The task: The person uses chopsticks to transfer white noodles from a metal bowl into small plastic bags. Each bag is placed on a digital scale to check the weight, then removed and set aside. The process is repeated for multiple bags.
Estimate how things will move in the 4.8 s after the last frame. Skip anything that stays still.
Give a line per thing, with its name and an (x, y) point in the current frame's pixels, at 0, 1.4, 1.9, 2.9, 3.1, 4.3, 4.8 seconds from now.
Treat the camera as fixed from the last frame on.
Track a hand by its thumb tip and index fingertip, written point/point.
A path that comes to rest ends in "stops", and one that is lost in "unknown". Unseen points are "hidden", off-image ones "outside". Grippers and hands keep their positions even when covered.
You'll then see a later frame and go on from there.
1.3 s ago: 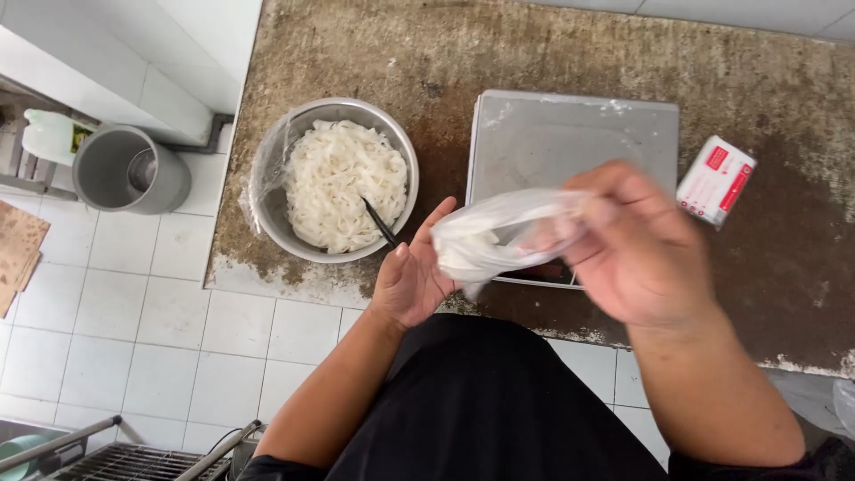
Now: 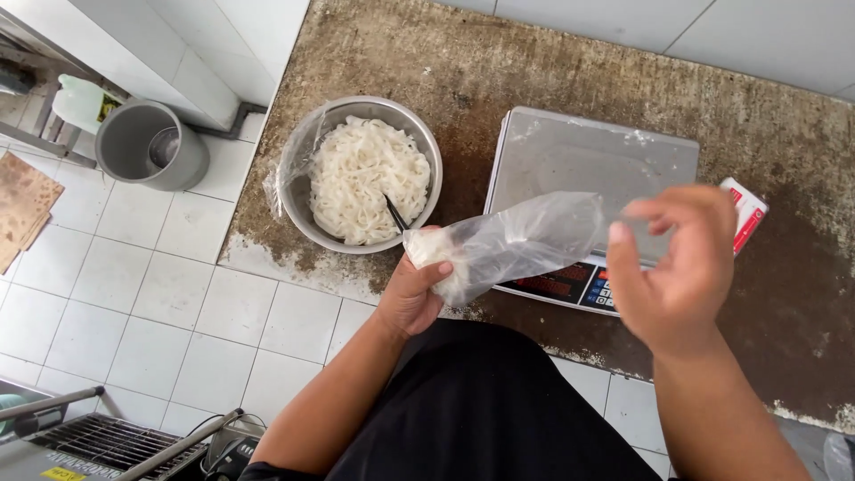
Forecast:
small clear plastic bag of noodles: (481, 251) (282, 230) (279, 236) (299, 215) (297, 212) (261, 223) (275, 220)
pair of black chopsticks: (398, 218) (398, 218) (398, 218) (398, 218) (398, 218) (400, 199) (409, 177)
left hand: (450, 264)/(441, 234) (262, 240)/(289, 200) (286, 226)/(304, 212) (291, 212)/(323, 184) (268, 217)/(334, 190) (246, 216)/(264, 191) (261, 209)/(281, 187)
right hand: (625, 223)/(631, 214) (331, 255)/(323, 247) (295, 248)/(290, 240) (309, 243)/(296, 220) (310, 250)/(294, 216) (393, 219)/(387, 193) (397, 167)/(392, 163)

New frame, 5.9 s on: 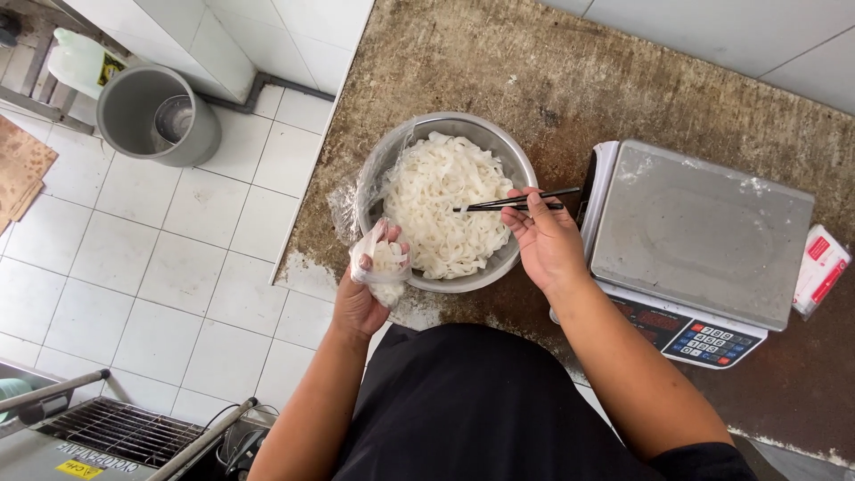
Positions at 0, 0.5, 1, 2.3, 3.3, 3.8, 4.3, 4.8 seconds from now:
small clear plastic bag of noodles: (381, 263) (381, 264) (383, 266) (384, 265) (368, 271) (390, 272) (411, 270) (416, 285)
pair of black chopsticks: (516, 202) (524, 206) (513, 205) (535, 199) (675, 60) (631, 140) (564, 173) (523, 206)
left hand: (369, 254)/(385, 225) (366, 254)/(384, 226) (367, 257)/(387, 227) (366, 251)/(389, 222) (345, 270)/(375, 224) (370, 273)/(405, 224) (383, 265)/(430, 221) (396, 290)/(455, 235)
right hand: (534, 195)/(524, 189) (540, 199)/(528, 195) (524, 202)/(515, 189) (585, 193)/(571, 186) outside/(820, 16) (736, 86)/(697, 83) (621, 130)/(594, 125) (531, 184)/(509, 189)

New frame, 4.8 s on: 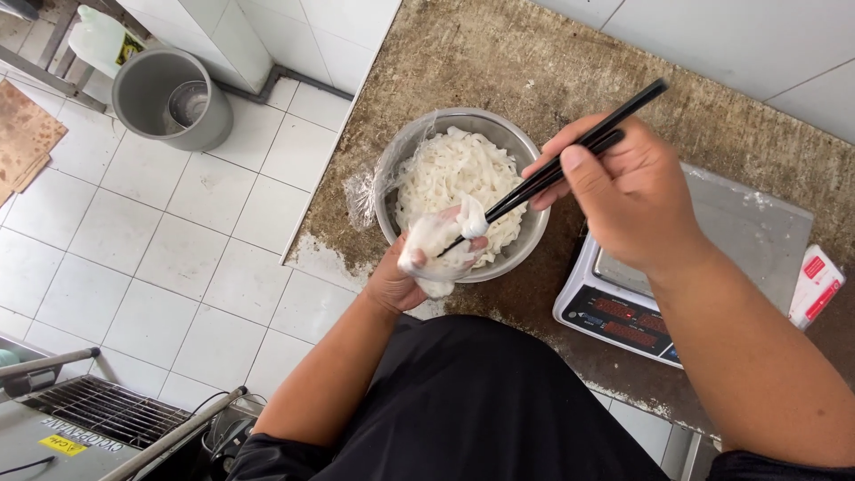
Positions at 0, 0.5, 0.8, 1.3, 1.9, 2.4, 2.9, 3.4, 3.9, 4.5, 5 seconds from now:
small clear plastic bag of noodles: (436, 254) (451, 247) (457, 249) (445, 251) (433, 246) (429, 244) (431, 247) (394, 248) stops
pair of black chopsticks: (554, 168) (491, 200) (495, 183) (552, 139) (584, 179) (524, 290) (528, 283) (515, 210) (537, 207) (540, 208) (571, 166)
left hand: (419, 254)/(474, 212) (462, 249)/(469, 227) (470, 250)/(473, 225) (451, 242)/(462, 211) (420, 238)/(448, 214) (419, 228)/(446, 197) (423, 237)/(435, 232) (385, 240)/(401, 217) (380, 240)/(397, 218) (374, 238)/(391, 216) (380, 235)/(399, 213)
right hand: (562, 151)/(539, 157) (480, 209)/(476, 199) (483, 191)/(476, 187) (555, 118)/(541, 118) (601, 178)/(599, 162) (528, 308)/(520, 293) (532, 296)/(524, 284) (517, 204)/(514, 205) (539, 206)/(533, 205) (549, 196)/(536, 203) (615, 150)/(591, 157)

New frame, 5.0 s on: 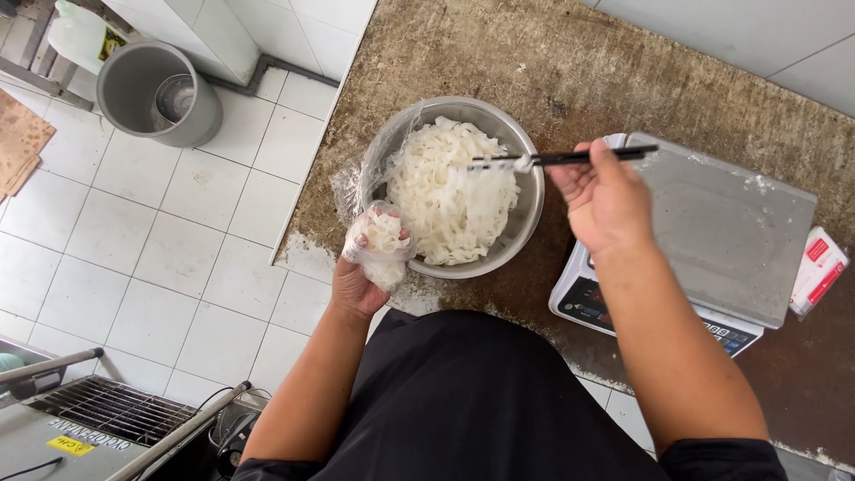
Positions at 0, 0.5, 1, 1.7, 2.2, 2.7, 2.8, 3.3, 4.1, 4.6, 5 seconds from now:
small clear plastic bag of noodles: (379, 246) (383, 242) (390, 240) (420, 240) (418, 245) (410, 236) (403, 238) (416, 263) (417, 268) (388, 262) (390, 285)
pair of black chopsticks: (561, 159) (646, 77) (636, 84) (575, 135) (530, 176) (550, 175) (576, 163) (525, 198) (496, 357) (546, 339) (482, 272)
left hand: (367, 236)/(387, 212) (364, 240)/(384, 204) (368, 237)/(390, 200) (392, 239)/(434, 197) (380, 247)/(424, 197) (410, 235)/(418, 206) (404, 239)/(415, 206) (414, 264)/(423, 237) (399, 279)/(424, 239) (373, 269)/(378, 242) (392, 293)/(398, 269)
right hand: (607, 142)/(582, 149) (719, 42)/(684, 58) (707, 53)/(675, 67) (620, 102)/(600, 117) (545, 153)/(527, 164) (562, 157)/(546, 164) (587, 145)/(569, 152) (531, 188)/(529, 188) (499, 395)/(493, 380) (547, 357)/(540, 354) (472, 287)/(476, 261)

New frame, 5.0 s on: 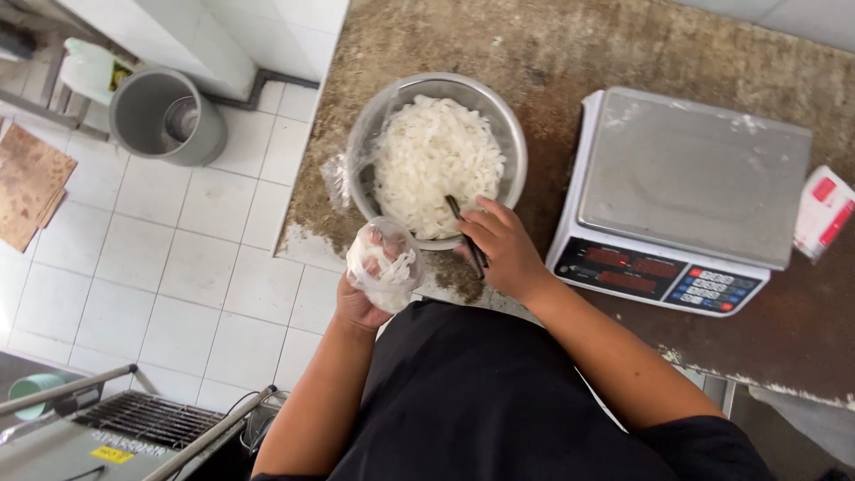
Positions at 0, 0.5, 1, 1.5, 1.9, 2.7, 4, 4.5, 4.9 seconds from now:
small clear plastic bag of noodles: (385, 263) (518, 249) (678, 162) (700, 170) (700, 170) (700, 170) (586, 221) (480, 228) (447, 237)
left hand: (377, 259)/(381, 237) (559, 258)/(567, 233) (730, 179)/(714, 149) (669, 320)/(673, 284) (460, 423)/(468, 368) (453, 418)/(460, 357) (529, 303)/(515, 212) (470, 246)/(465, 187) (433, 238)/(430, 192)
right hand: (454, 248)/(455, 222) (576, 300)/(619, 213) (814, 183)/(853, 138) (833, 234)/(849, 210) outside/(667, 431) (677, 455)/(658, 447) (677, 218)/(664, 221) (543, 233)/(514, 228) (447, 274)/(430, 218)

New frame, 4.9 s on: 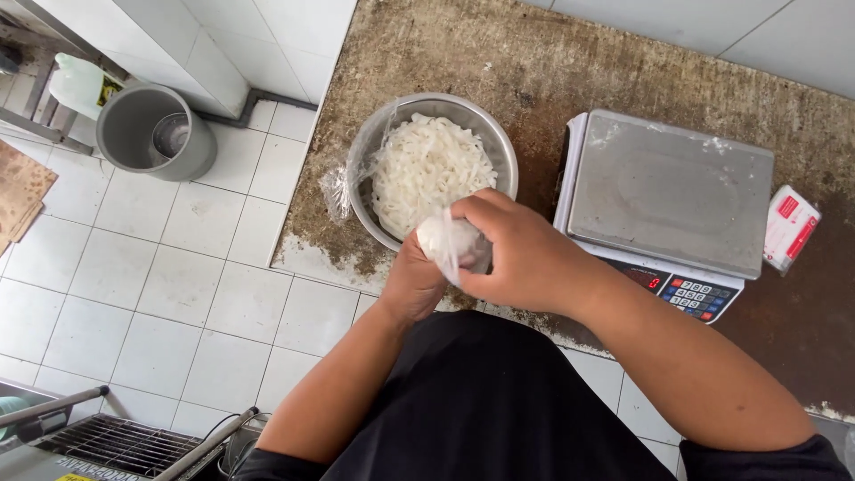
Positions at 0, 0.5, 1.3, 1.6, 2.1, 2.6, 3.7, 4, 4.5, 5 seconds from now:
small clear plastic bag of noodles: (452, 244) (402, 222) (353, 244) (360, 240) (358, 239) (359, 238) (357, 239) (357, 239) (355, 240) (357, 232)
pair of black chopsticks: (486, 259) (486, 259) (501, 198) (523, 180) (488, 208) (516, 195) (509, 199) (496, 199) (478, 195) (511, 149)
left hand: (443, 241)/(439, 200) (386, 228)/(404, 175) (343, 232)/(354, 204) (354, 228)/(363, 201) (355, 223)/(365, 198) (354, 224)/(363, 200) (349, 225)/(362, 199) (349, 223)/(362, 199) stops
right hand: (461, 272)/(445, 220) (415, 245)/(437, 195) (491, 193)/(491, 190) (542, 156)/(535, 162) (475, 201)/(471, 197) (525, 181)/(513, 184) (527, 181)/(511, 190) (516, 183)/(501, 191) (494, 182)/(482, 189) (548, 137)/(530, 138)

